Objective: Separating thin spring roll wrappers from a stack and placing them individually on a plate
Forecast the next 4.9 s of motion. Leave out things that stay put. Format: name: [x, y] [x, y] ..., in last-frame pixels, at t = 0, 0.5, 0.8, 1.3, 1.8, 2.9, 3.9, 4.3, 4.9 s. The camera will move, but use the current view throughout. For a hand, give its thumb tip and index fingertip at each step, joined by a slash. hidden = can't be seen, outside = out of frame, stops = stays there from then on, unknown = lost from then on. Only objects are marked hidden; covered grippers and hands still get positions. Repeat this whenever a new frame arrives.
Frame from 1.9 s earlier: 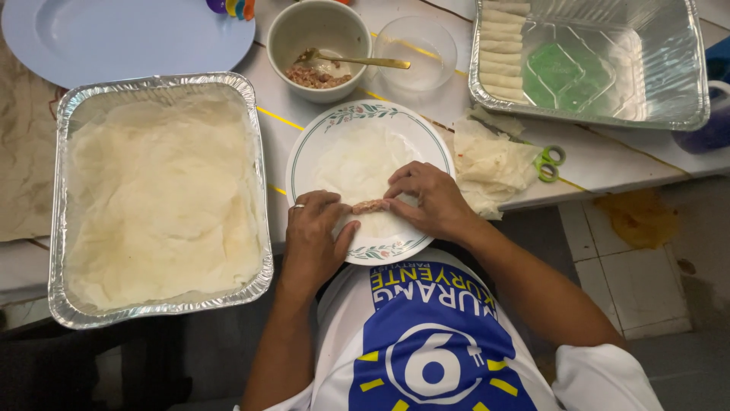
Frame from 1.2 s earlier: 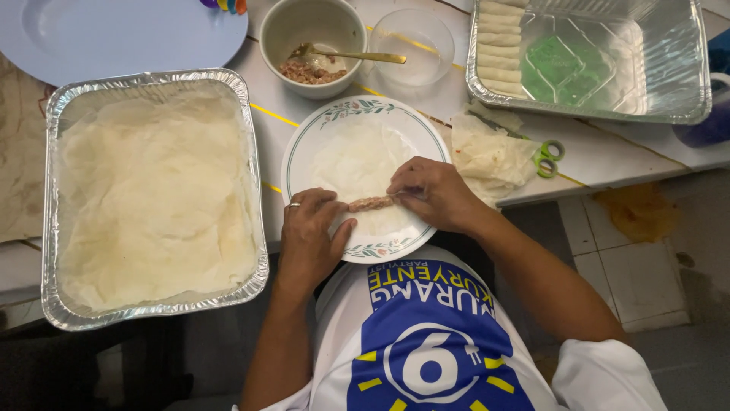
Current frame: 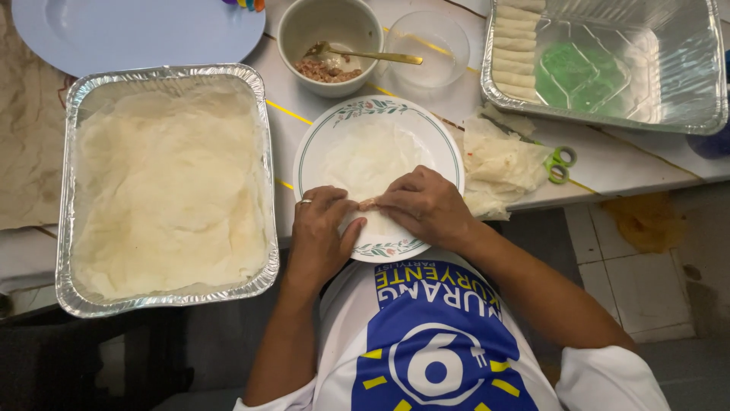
right hand: [382, 206]/[381, 202] [369, 209]/[369, 197] [363, 207]/[363, 200] [361, 210]/[360, 201] [373, 211]/[370, 188] [418, 205]/[411, 200] [393, 207]/[390, 201] [388, 206]/[388, 198] [385, 209]/[386, 198]

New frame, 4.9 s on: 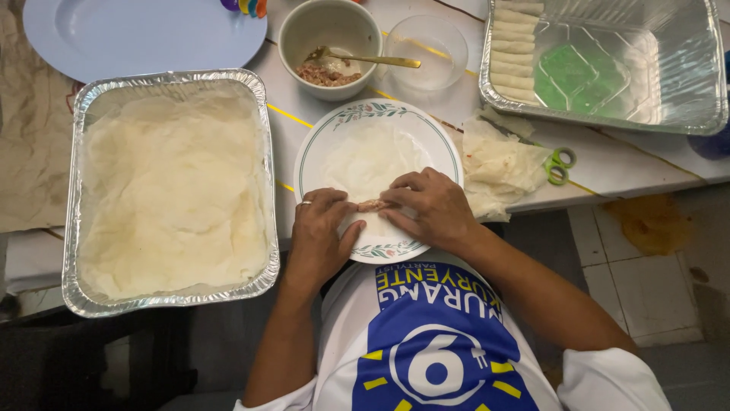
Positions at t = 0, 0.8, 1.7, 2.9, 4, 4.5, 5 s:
left hand: [360, 222]/[356, 209] [352, 218]/[348, 194] [367, 223]/[372, 217] [369, 211]/[373, 208] [361, 196]/[362, 180] [368, 214]/[373, 205] [366, 209]/[369, 202]
right hand: [384, 210]/[385, 199] [384, 228]/[374, 209] [401, 225]/[394, 204] [398, 216]/[394, 197] [381, 207]/[380, 195] stops

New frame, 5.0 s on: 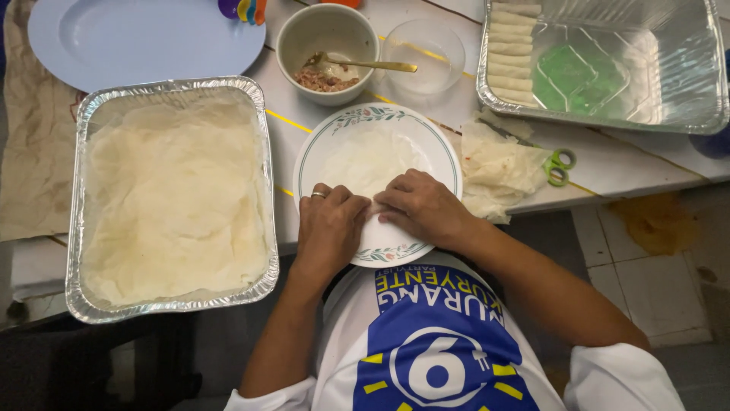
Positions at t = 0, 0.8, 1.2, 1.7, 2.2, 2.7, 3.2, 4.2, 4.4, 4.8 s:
left hand: [365, 212]/[367, 205] [371, 208]/[375, 204] [373, 208]/[377, 203] [372, 207]/[382, 201] [371, 207]/[383, 200] [371, 207]/[383, 200] [371, 207]/[381, 200] [385, 206]/[388, 200] stops
right hand: [379, 214]/[379, 201] [398, 212]/[398, 197] [398, 210]/[399, 200] [414, 210]/[406, 182] [414, 197]/[402, 180] [413, 205]/[404, 189] [414, 208]/[408, 177] [396, 207]/[394, 200] [401, 211]/[396, 200] [409, 208]/[407, 194]

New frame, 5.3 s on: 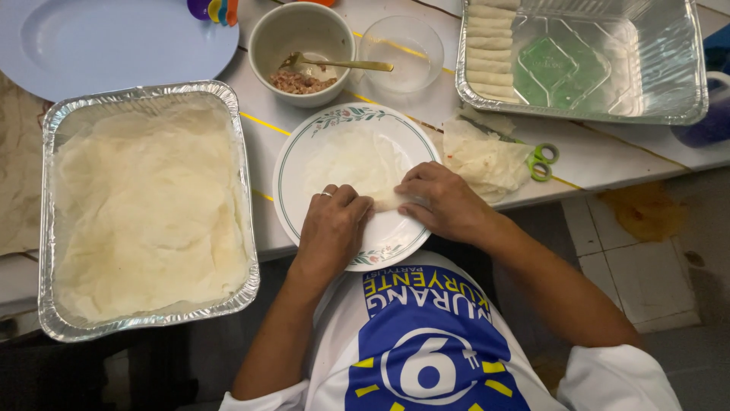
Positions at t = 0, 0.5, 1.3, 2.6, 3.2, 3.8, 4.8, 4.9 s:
right hand: [400, 207]/[396, 194] [410, 163]/[398, 163] [376, 101]/[402, 86] [387, 249]/[400, 187] [368, 239]/[369, 174] [377, 200]/[381, 143] [394, 208]/[396, 201] [395, 212]/[397, 200]

